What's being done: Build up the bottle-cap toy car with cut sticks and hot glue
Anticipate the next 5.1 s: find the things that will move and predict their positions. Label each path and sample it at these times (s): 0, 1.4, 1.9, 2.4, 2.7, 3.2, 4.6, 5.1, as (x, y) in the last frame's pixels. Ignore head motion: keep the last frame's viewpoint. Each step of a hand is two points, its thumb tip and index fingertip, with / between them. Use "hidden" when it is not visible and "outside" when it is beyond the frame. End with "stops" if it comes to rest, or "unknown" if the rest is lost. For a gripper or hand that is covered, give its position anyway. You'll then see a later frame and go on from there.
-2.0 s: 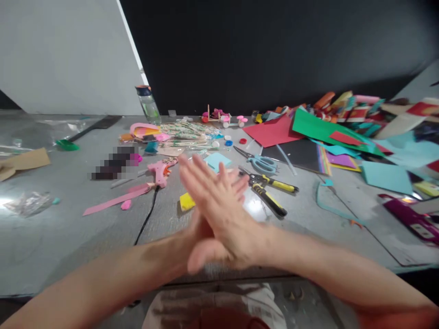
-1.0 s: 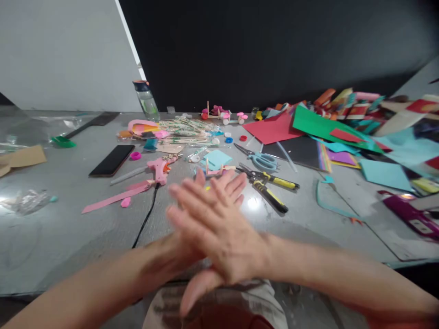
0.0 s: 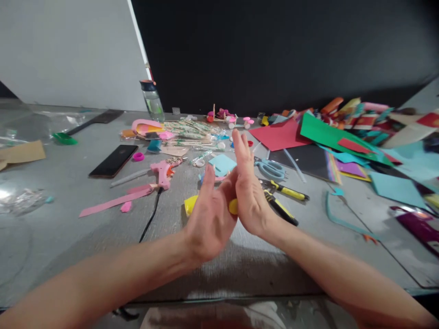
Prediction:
small yellow clay disc: (234, 207) hidden (208, 202) (233, 169) (229, 166) (211, 191) hidden (223, 212)
right hand: (237, 183)/(238, 125) (193, 256)/(204, 155) (207, 209)/(195, 194) (225, 170)/(231, 169) (229, 166)/(231, 164) (218, 183)/(209, 183) (179, 307)/(171, 181) (186, 254)/(203, 143)

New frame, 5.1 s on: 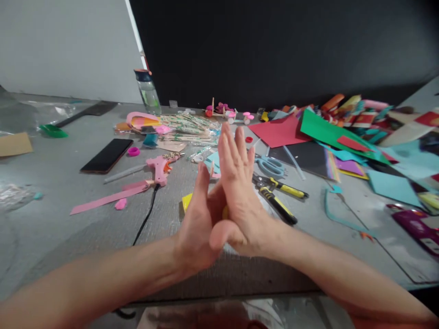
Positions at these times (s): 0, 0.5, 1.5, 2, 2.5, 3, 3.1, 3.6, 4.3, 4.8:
small yellow clay disc: (226, 213) (223, 218) (236, 164) (233, 168) (236, 168) (234, 172) (234, 175) (231, 172) (237, 160) (261, 145)
right hand: (185, 261)/(204, 137) (189, 222)/(212, 134) (226, 173)/(237, 168) (233, 168)/(243, 173) (232, 166)/(241, 172) (235, 164)/(237, 167) (234, 168)/(239, 175) (230, 171)/(236, 175) (237, 155)/(241, 155) (260, 139)/(264, 141)

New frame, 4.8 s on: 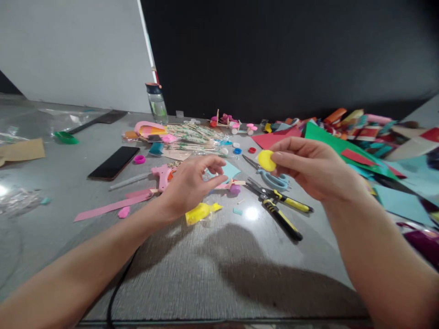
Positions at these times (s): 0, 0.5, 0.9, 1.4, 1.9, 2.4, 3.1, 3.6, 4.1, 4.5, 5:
small yellow clay disc: (267, 161) (236, 173) (240, 171) (232, 172) (230, 172) (232, 171) (231, 176) stops
left hand: (226, 177)/(226, 167) (230, 190)/(226, 168) (238, 185)/(229, 174) (230, 186)/(225, 174) (235, 184)/(229, 172) (234, 183)/(231, 171) (237, 182)/(233, 168) (233, 181)/(232, 172) (232, 181)/(230, 173) (231, 181)/(229, 175) (226, 168)/(228, 165)
right hand: (266, 155)/(269, 157) (236, 169)/(241, 173) (239, 169)/(243, 173) (233, 170)/(238, 175) (230, 168)/(233, 171) (232, 168)/(235, 170) (229, 171)/(235, 174) (229, 173)/(235, 174) (230, 174)/(235, 175) (232, 172)/(235, 177) (233, 175)/(235, 176)

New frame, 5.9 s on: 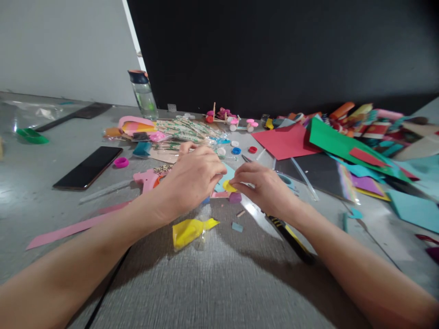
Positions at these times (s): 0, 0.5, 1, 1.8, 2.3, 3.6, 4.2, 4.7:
yellow clay in plastic wrapper: (190, 232) (190, 232) (190, 232) (190, 232) (198, 232) (214, 251) (216, 256) (216, 259)
left hand: (221, 173)/(221, 183) (231, 192)/(232, 193) (227, 179)/(231, 177) (249, 140)/(232, 169) (203, 239)/(203, 225) (217, 263)/(212, 250) (217, 270)/(212, 250) (220, 274)/(216, 261)
right hand: (233, 184)/(231, 189) (245, 176)/(242, 181) (243, 178)/(240, 178) (259, 191)/(259, 201) (230, 237)/(224, 234) (221, 261)/(218, 248) (228, 263)/(219, 257) (228, 268)/(224, 264)

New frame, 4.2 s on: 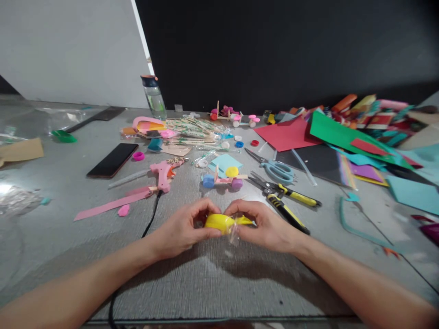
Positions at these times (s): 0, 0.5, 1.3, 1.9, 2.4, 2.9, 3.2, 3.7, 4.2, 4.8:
yellow clay in plastic wrapper: (222, 222) (222, 225) (222, 225) (223, 229) (222, 225) (226, 228) (222, 225) (216, 220) (219, 217) (186, 191)
left hand: (223, 233)/(219, 220) (225, 236)/(222, 228) (224, 230)/(221, 221) (222, 221)/(220, 232) (222, 221)/(221, 227) (222, 229)/(223, 232) (221, 223)/(223, 229) (218, 213)/(220, 216) (219, 211)/(220, 212) (187, 184)/(186, 184)
right hand: (232, 228)/(224, 224) (232, 233)/(228, 230) (237, 227)/(228, 221) (229, 224)/(232, 225) (231, 216)/(234, 224) (234, 215)/(242, 220) (233, 222)/(225, 220) (225, 225)/(223, 223) (230, 224)/(233, 225) (257, 216)/(260, 218)

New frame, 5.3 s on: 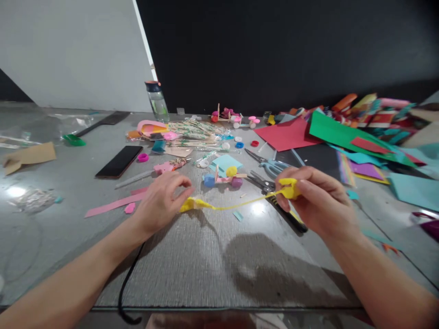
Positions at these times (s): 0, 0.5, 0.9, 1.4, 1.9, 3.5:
yellow clay in plastic wrapper: (191, 204) (207, 199) (186, 209) stops
ragged lump of yellow clay: (288, 188) (329, 172) (242, 210) (271, 194) (274, 206) hidden
left hand: (195, 190)/(192, 189) (205, 200)/(206, 198) (215, 210)/(216, 212) (179, 176)/(183, 175) (185, 165)/(181, 167) (232, 187)/(279, 194)
right hand: (296, 180)/(293, 191) (328, 174)/(327, 174) (231, 217)/(238, 219) (277, 179)/(275, 192) (278, 189)/(273, 204) (223, 241)/(222, 181)

